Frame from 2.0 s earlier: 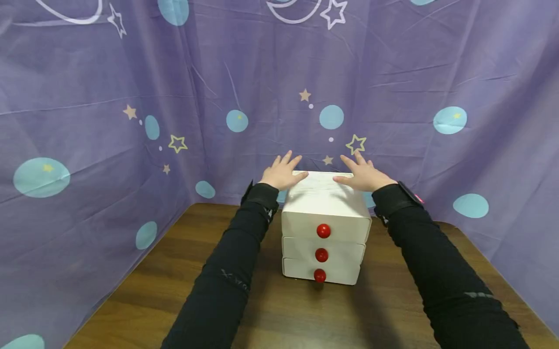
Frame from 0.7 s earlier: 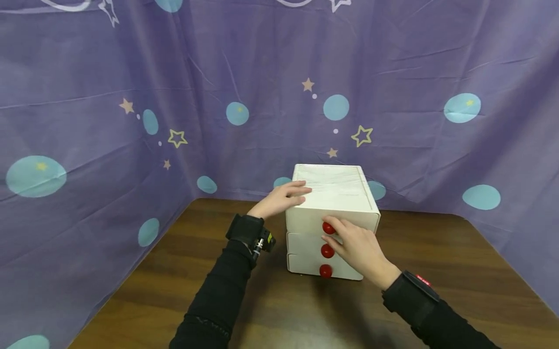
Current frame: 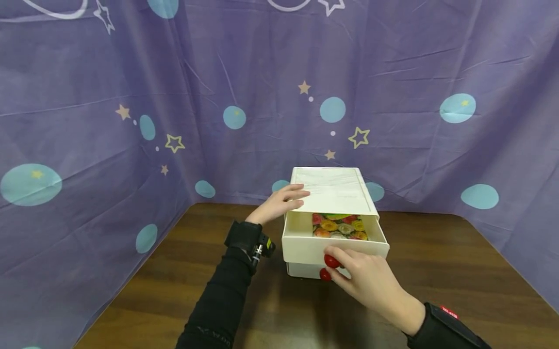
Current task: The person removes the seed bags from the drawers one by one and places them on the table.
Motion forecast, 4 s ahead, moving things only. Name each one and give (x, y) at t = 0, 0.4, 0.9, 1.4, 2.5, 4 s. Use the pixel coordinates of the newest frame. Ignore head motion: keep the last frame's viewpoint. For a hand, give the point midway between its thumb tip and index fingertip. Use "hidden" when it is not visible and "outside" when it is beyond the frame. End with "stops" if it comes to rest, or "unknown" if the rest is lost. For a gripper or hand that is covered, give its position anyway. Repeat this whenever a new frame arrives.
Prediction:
white plastic drawer with red knob: (335, 249) (338, 267) (341, 286) (341, 286) (338, 279) (338, 279)
seed bag with multicolored flowers: (339, 226) (339, 226) (339, 226) (339, 226) (330, 252) (321, 247)
right hand: (327, 261) (335, 287) (337, 312) (334, 316) (350, 243) (345, 251)

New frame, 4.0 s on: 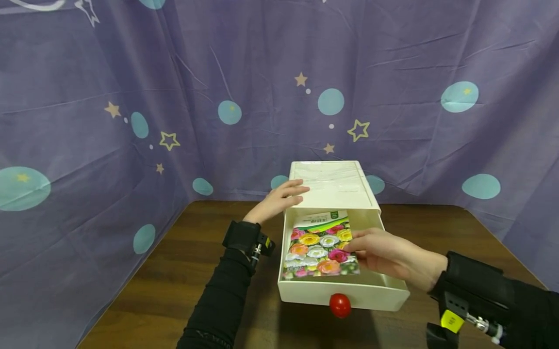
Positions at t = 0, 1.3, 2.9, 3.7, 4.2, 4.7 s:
seed bag with multicolored flowers: (321, 245) (378, 236) hidden hidden (427, 279) (427, 279)
right hand: (346, 248) (415, 243) unknown

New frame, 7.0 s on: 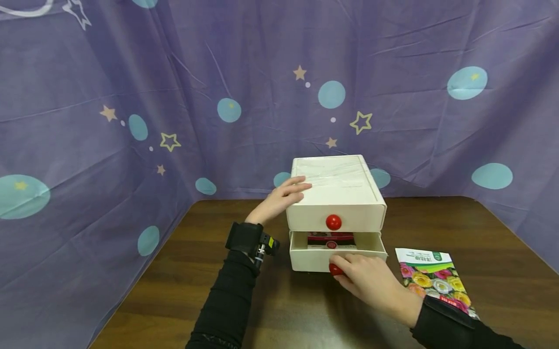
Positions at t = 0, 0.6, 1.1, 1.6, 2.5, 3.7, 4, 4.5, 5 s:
white plastic drawer with red knob: (337, 257) (343, 287) (346, 308) (349, 327) (344, 334) (352, 339) stops
seed bag with pink flowers: (331, 240) (331, 240) (331, 240) (331, 240) (331, 240) (325, 289) (324, 286) (326, 283) (333, 280)
right hand: (339, 272) (342, 308) (347, 336) outside (347, 345) (346, 280) (347, 282) (351, 282) (364, 277)

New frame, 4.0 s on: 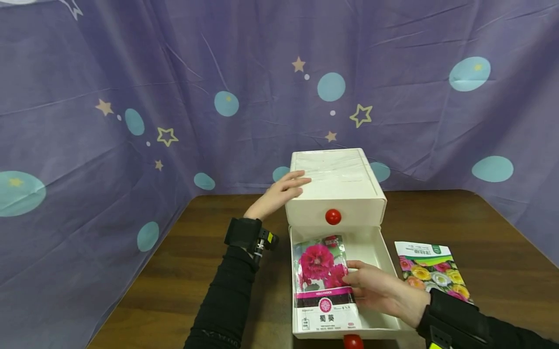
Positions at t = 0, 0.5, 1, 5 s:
seed bag with pink flowers: (324, 282) (325, 279) (333, 276) (429, 278)
right hand: (347, 277) (351, 277) (364, 271) (442, 253)

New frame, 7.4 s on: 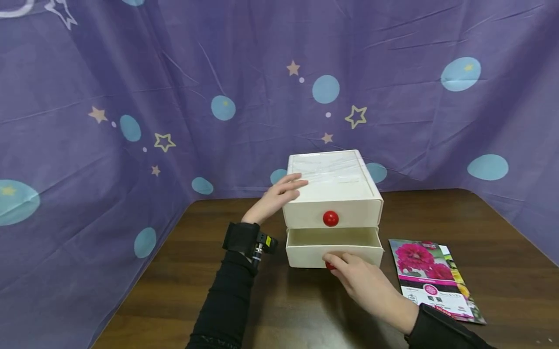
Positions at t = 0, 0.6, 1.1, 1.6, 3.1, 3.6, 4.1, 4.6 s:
white plastic drawer with red knob: (334, 251) (331, 235) stops
white plastic drawer with red knob: hidden (329, 258) (328, 257) (329, 256) hidden (344, 344) stops
right hand: (333, 266) (329, 253) (333, 271) (334, 270) unknown

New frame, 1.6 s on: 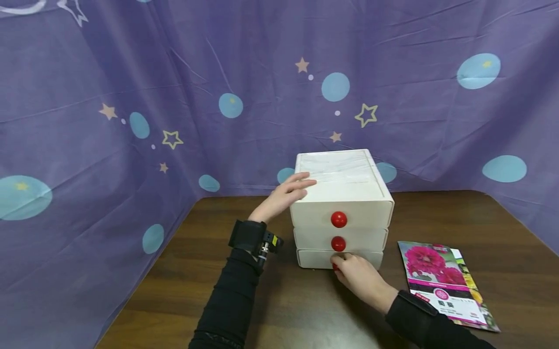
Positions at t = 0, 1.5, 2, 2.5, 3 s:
white plastic drawer with red knob: (336, 258) hidden (351, 348) stops

